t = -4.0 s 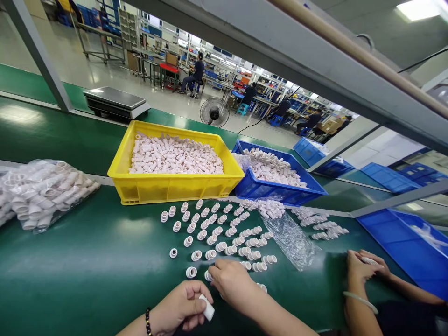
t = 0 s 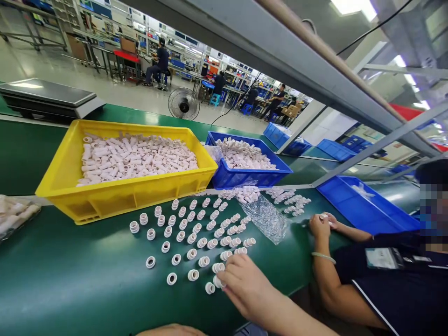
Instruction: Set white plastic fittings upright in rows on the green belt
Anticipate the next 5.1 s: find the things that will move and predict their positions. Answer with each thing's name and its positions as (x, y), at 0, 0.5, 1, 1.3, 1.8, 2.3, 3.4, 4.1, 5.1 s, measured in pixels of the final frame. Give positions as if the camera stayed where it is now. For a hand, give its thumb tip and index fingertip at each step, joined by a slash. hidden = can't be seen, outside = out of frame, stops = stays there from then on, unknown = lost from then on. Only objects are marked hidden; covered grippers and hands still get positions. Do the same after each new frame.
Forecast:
cluster of upright white fittings: (196, 238) (196, 238) (196, 238) (196, 238) (196, 233) (201, 235) (217, 225) (224, 219) (221, 214)
right hand: (226, 284)/(220, 283) (219, 292)/(219, 295) (217, 292)/(211, 270) outside (127, 319)/(123, 294) (148, 301)/(147, 272) (254, 221)/(240, 214) (208, 239)/(199, 229) (274, 235)/(268, 227)

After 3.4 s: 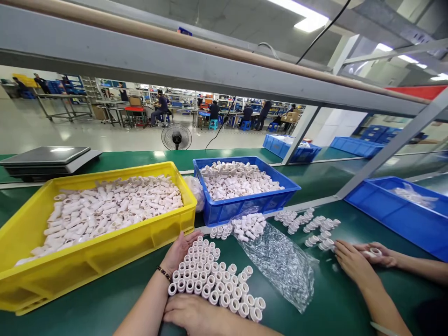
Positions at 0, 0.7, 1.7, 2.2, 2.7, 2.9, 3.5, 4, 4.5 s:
cluster of upright white fittings: (212, 278) (221, 266) (219, 258) (216, 256) (216, 256) (217, 256) (218, 258) (218, 258) (216, 268)
left hand: (183, 229)/(200, 232) (189, 223)/(206, 225) (172, 255)/(183, 244) (175, 254)/(185, 241) (176, 253)/(186, 241) (175, 253)/(185, 241) (172, 248)/(185, 239) unknown
right hand: (244, 280)/(226, 268) (185, 317)/(174, 297) (285, 297)/(277, 279) unknown

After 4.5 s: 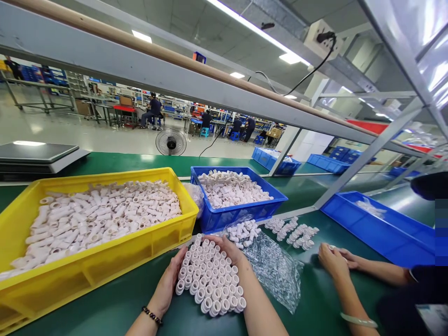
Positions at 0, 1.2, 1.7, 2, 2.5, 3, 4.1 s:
left hand: (174, 256)/(186, 247) (173, 255)/(185, 245) (175, 256)/(187, 245) (174, 255)/(187, 245) (171, 255)/(184, 246) (170, 254)/(182, 246) (167, 280)/(171, 267)

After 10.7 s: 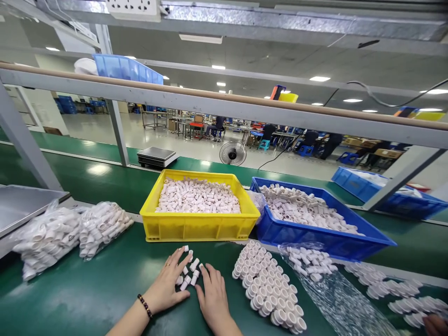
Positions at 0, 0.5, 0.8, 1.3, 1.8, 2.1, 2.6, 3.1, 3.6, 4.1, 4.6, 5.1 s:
white plastic fitting: hidden hidden (186, 286) (163, 259) stops
white plastic fitting: hidden (196, 292) (195, 292) (207, 271) stops
white plastic fitting: hidden hidden hidden (161, 261) (161, 261) (161, 261) (161, 261) (161, 261) (161, 261) (161, 261) (165, 285) (168, 301)
white plastic fitting: hidden (163, 276) (163, 276) (163, 276) (163, 277) (161, 273) (160, 283) (155, 294) stops
white plastic fitting: hidden hidden hidden (185, 281) (185, 281) (185, 281) (185, 281) (183, 286) (184, 297) (188, 299) (193, 297) (193, 297)
white plastic fitting: hidden (193, 274) (193, 274) (193, 274) (197, 284) (199, 282) (198, 285) hidden hidden hidden (201, 288) (201, 288)
white plastic fitting: hidden hidden hidden (158, 283) (158, 283) (158, 283) (158, 283) (158, 283) (150, 313) (166, 305) (179, 299) (213, 288)
left hand: (182, 293)/(191, 257) (186, 292)/(195, 281) (181, 283)/(187, 283) (163, 260)/(167, 258) (162, 283)/(165, 278) (160, 277)/(163, 276) (157, 287)/(158, 286) (150, 311)/(149, 294) (158, 335)/(166, 327) (171, 313)/(181, 316) (185, 309)/(186, 307) (166, 317)/(171, 306)
right hand: (203, 284)/(201, 268) (198, 297)/(195, 281) (198, 298)/(193, 283) (208, 273)/(206, 265) (204, 291)/(197, 284) (206, 289)/(200, 280) (201, 293)/(196, 279) (186, 290)/(177, 286) (189, 302)/(181, 296) (195, 300)/(190, 294) (192, 318)/(193, 300) (216, 299)/(213, 295)

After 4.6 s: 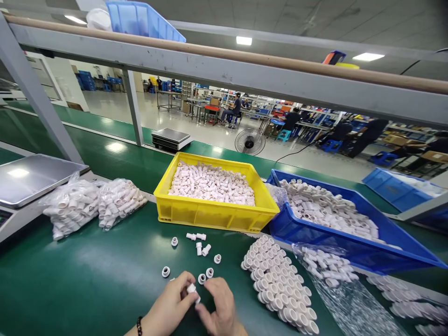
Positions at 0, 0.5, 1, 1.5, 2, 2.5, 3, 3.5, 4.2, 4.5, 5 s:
white plastic fitting: (178, 273) (179, 284) (189, 279) (202, 267) stops
white plastic fitting: (199, 248) (199, 248) (199, 248) (199, 248) (199, 248) (199, 248) (202, 251) (198, 261) (194, 262) (186, 256) (185, 255)
white plastic fitting: (193, 292) (226, 282) (223, 284) stops
left hand: (195, 293)/(195, 291) (175, 295)/(180, 285) (189, 284)/(192, 278) (185, 270)/(189, 274) (196, 264)/(207, 260) (195, 250)/(199, 254) (193, 250)/(196, 250) (189, 254)/(189, 262) (189, 257)/(193, 256) (188, 256)/(189, 261) (194, 260)/(193, 255)
right hand: (201, 303)/(203, 287) (225, 289)/(222, 284) (224, 282)/(228, 270) (227, 282)/(229, 272) (229, 279)/(229, 271) (230, 278)/(229, 271) (230, 277)/(228, 273) (233, 279)/(230, 273) (210, 247)/(209, 244) (208, 250)/(206, 245) (210, 253)/(207, 248)

